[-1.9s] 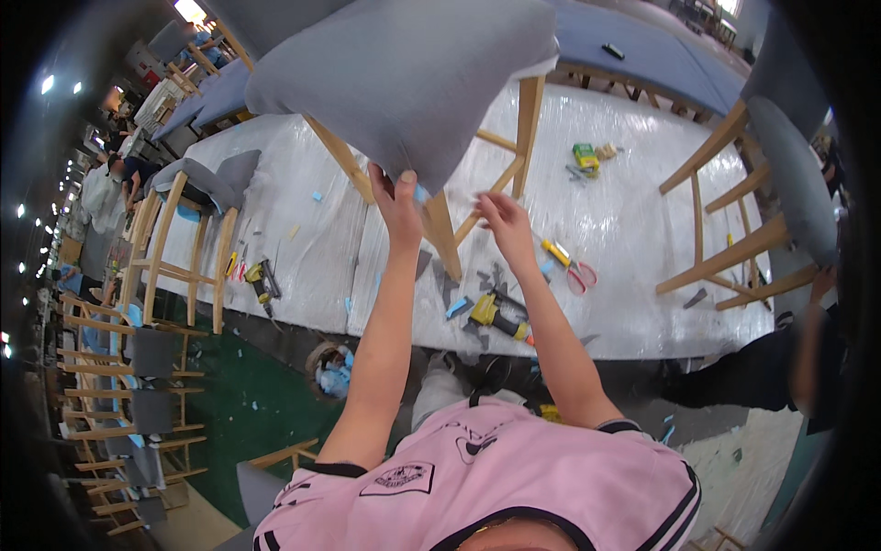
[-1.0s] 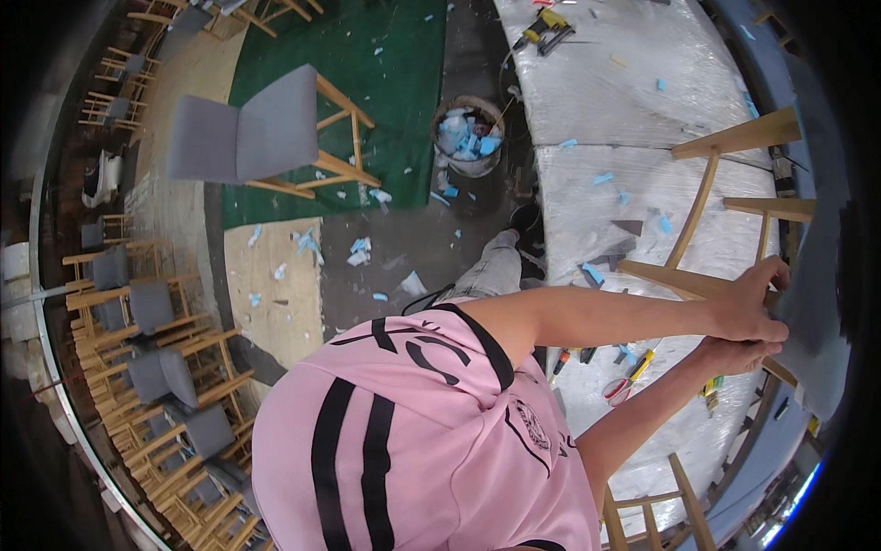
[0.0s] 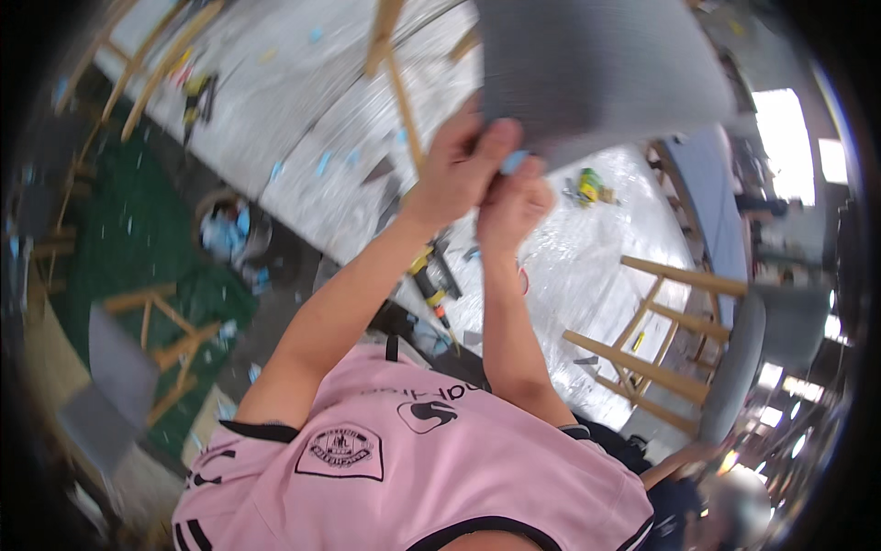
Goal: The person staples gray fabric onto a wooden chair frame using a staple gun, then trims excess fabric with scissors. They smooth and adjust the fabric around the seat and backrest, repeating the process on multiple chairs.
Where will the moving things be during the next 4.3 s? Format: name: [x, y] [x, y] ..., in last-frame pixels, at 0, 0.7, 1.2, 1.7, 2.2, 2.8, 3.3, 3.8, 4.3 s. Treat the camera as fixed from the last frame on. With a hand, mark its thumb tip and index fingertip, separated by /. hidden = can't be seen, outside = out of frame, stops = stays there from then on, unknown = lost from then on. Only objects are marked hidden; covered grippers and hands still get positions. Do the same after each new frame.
yellow and black pneumatic staple gun: [428, 269] [432, 272] [450, 258] [619, 253] [605, 235] [477, 218] [463, 177] [451, 295] [457, 262]
left hand: [515, 124]/[527, 120] [529, 141]/[505, 70] [517, 135]/[493, 55] [528, 130]/[519, 89] [536, 141]/[524, 96] [558, 191]/[567, 147] [565, 182]/[562, 167] [461, 133]/[468, 97] [645, 171]/[665, 122]
right hand: [519, 164]/[491, 197] [418, 257]/[431, 245] [433, 276]/[453, 253] [557, 233]/[563, 204] [549, 222]/[551, 205] [417, 206]/[510, 198] [411, 167]/[497, 170] [433, 290]/[457, 278] [413, 283]/[415, 276]

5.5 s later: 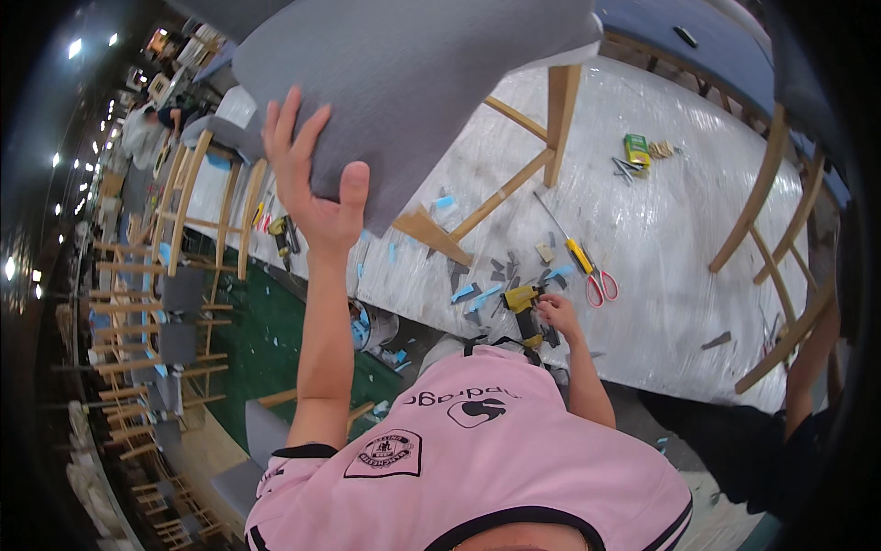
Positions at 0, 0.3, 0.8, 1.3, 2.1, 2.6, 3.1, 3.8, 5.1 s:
scissors with red and white handles: [596, 281] [596, 281] hidden hidden [597, 283] [485, 259] [427, 223] [466, 233] [475, 170]
left hand: [363, 163]/[326, 107] [345, 214]/[319, 187] [351, 215]/[347, 209] [325, 177]/[319, 172] [377, 250]/[364, 233] [376, 206]/[379, 211] [374, 206]/[375, 213] [391, 208]/[394, 199] [384, 203]/[390, 190]
right hand: [540, 303]/[538, 297] [546, 272]/[546, 260] [423, 222]/[405, 214] [381, 159]/[369, 152] [596, 295]/[611, 283] [472, 273]/[483, 236] [414, 259]/[416, 196] [450, 251]/[449, 216] [493, 190]/[488, 138]

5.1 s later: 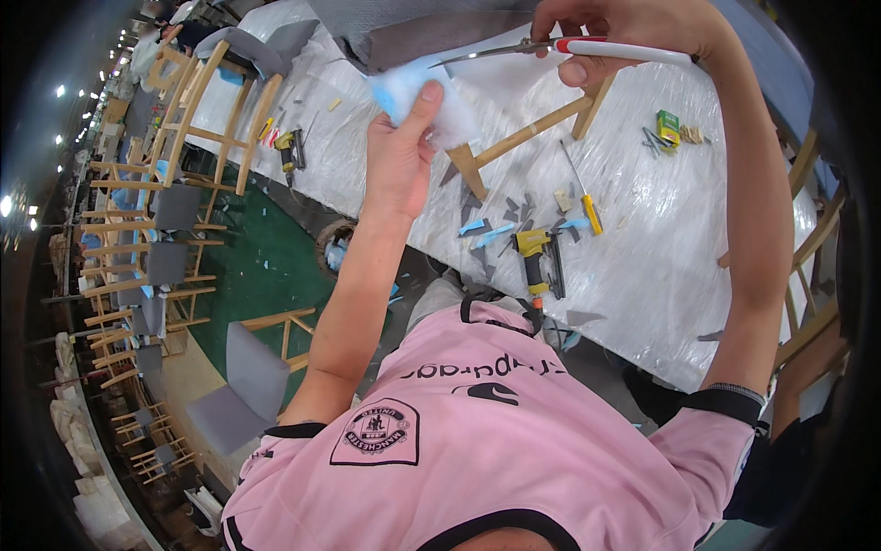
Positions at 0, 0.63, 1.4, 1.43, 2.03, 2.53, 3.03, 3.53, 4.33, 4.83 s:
scissors with red and white handles: [562, 45] [532, 32] [546, 188] [542, 196] [573, 356] [586, 350] [504, 177] [548, 225] [484, 63] [520, 82]
scrap of white batting with blue foam: [438, 107] [453, 99] [442, 156] [449, 164] [575, 352] hidden hidden hidden hidden hidden
left hand: [432, 86]/[436, 81] [448, 89]/[454, 83] [436, 153]/[442, 148] [444, 165]/[449, 160] [516, 253]/[518, 243] [384, 101]/[421, 109] [428, 96]/[455, 96] [388, 91]/[393, 72] [390, 61]/[376, 35] [372, 51]/[370, 27]
right hand: [563, 85]/[552, 48] [547, 71]/[520, 38] [528, 211]/[532, 168] [522, 216]/[527, 176] [574, 357]/[581, 356] [577, 339]/[588, 336] [449, 199]/[526, 173] [503, 223]/[569, 177] [447, 41]/[468, 25] [477, 53]/[504, 44]

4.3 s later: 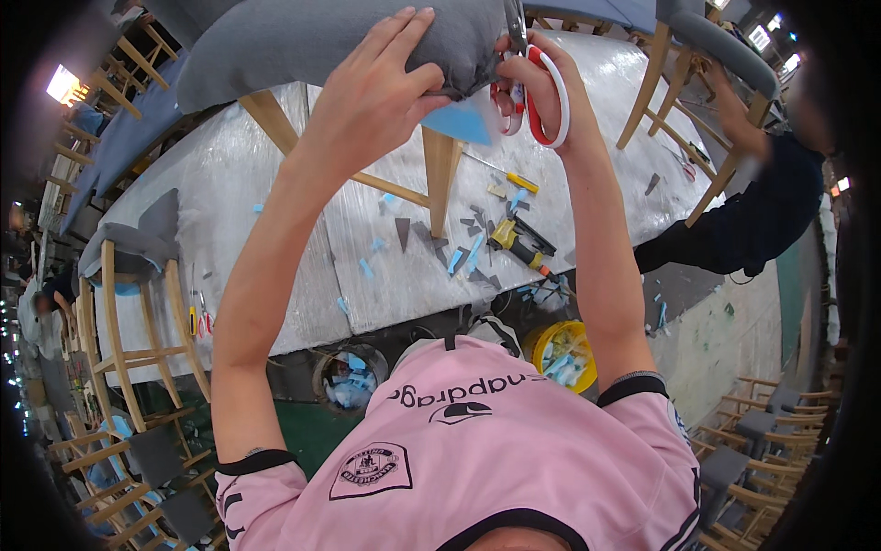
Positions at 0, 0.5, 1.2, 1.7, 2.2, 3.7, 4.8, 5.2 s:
scissors with red and white handles: [530, 72] [550, 77] [551, 134] [538, 124] [556, 224] [572, 284] outside outside
blue foam strip: [461, 123] [461, 123] [453, 116] [459, 110] [467, 118] [563, 272] hidden hidden
left hand: [441, 98]/[428, 76] [429, 90]/[417, 71] [471, 122]/[476, 123] [480, 121]/[484, 120] [436, 123]/[433, 114] [415, 142]/[394, 117] outside outside
right hand: [498, 65]/[494, 53] [517, 69]/[514, 61] [519, 157]/[539, 129] [504, 150]/[528, 123] [535, 225]/[537, 208] [561, 276]/[574, 263] outside/[575, 1] outside

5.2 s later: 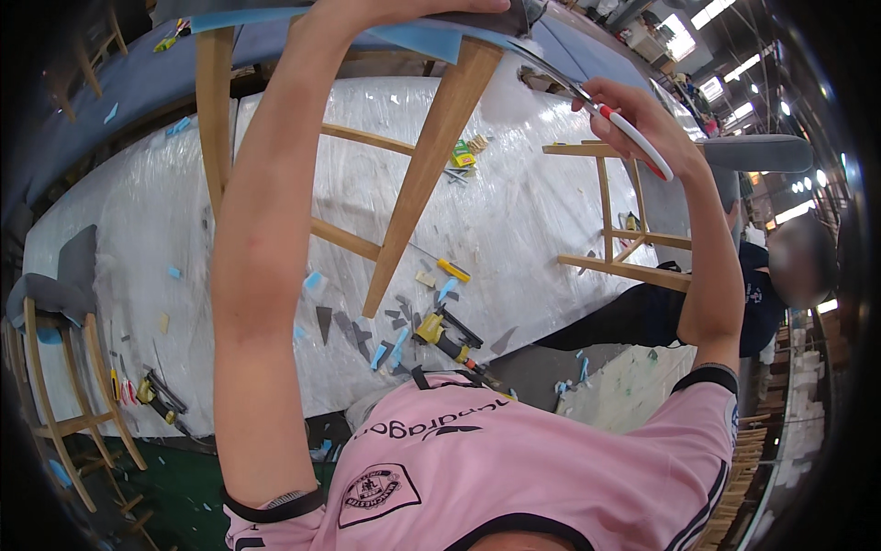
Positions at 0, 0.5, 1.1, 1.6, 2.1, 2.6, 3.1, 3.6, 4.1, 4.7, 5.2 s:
scissors with red and white handles: [597, 106] [588, 94] [581, 93] [607, 167] [553, 125] [522, 120] [505, 109] [539, 152] [472, 302] [474, 295] [473, 235]
scrap of white batting with blue foam: hidden hidden hidden hidden hidden hidden hidden hidden [380, 314] [310, 298] [350, 284]
left hand: [498, 6]/outside [498, 10]/outside [497, 10]/outside [464, 86]/[466, 71] outside outside outside outside [297, 251]/[307, 176] [389, 306]/[366, 323] [449, 327]/[422, 292]
right hand: [585, 120]/[579, 110] [572, 115]/[572, 101] [560, 119]/[572, 102] [588, 174]/[583, 156] [505, 107]/[524, 100] [498, 83]/[537, 80] [509, 63]/[558, 69] [510, 121]/[525, 111] [454, 309]/[451, 294] [475, 324]/[447, 297] [488, 275]/[450, 237]

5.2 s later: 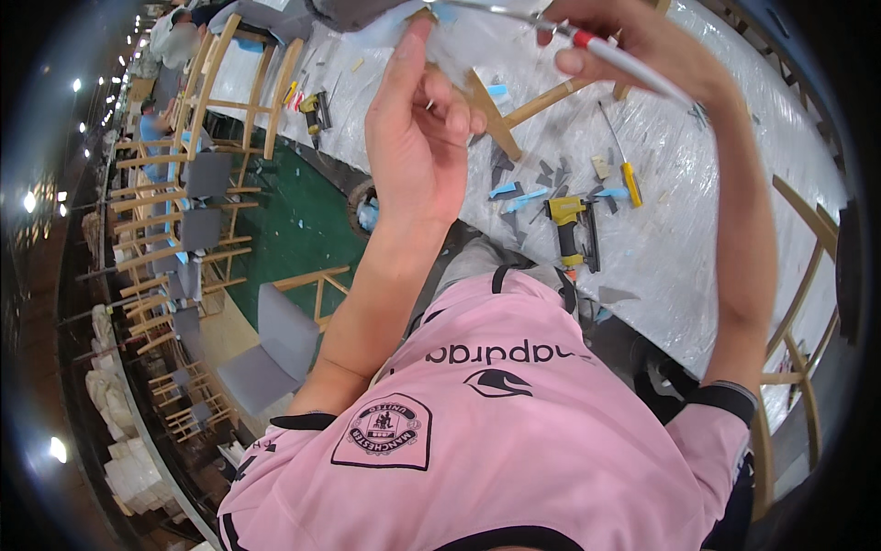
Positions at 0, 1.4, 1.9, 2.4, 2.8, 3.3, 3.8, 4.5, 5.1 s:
scissors with red and white handles: [571, 34] outside outside outside outside outside outside [592, 263] [669, 287]
scrap of white batting with blue foam: [454, 48] [484, 38] [486, 44] [494, 46] [490, 47] [503, 40] [509, 44] [357, 100] [360, 89]
left hand: [410, 48]/[433, 24] [376, 51]/[399, 55] [402, 34]/[421, 39] [407, 37]/[423, 45] [408, 36]/[423, 48] [412, 34]/[428, 45] [425, 35]/[435, 42] [387, 129]/[384, 117] [378, 105]/[368, 106]
right hand: [553, 74]/[557, 38] [567, 49]/outside [536, 56]/outside [517, 65]/outside [535, 25]/outside [547, 28]/outside [483, 48]/outside [582, 254]/[590, 241] [477, 102]/[492, 78]

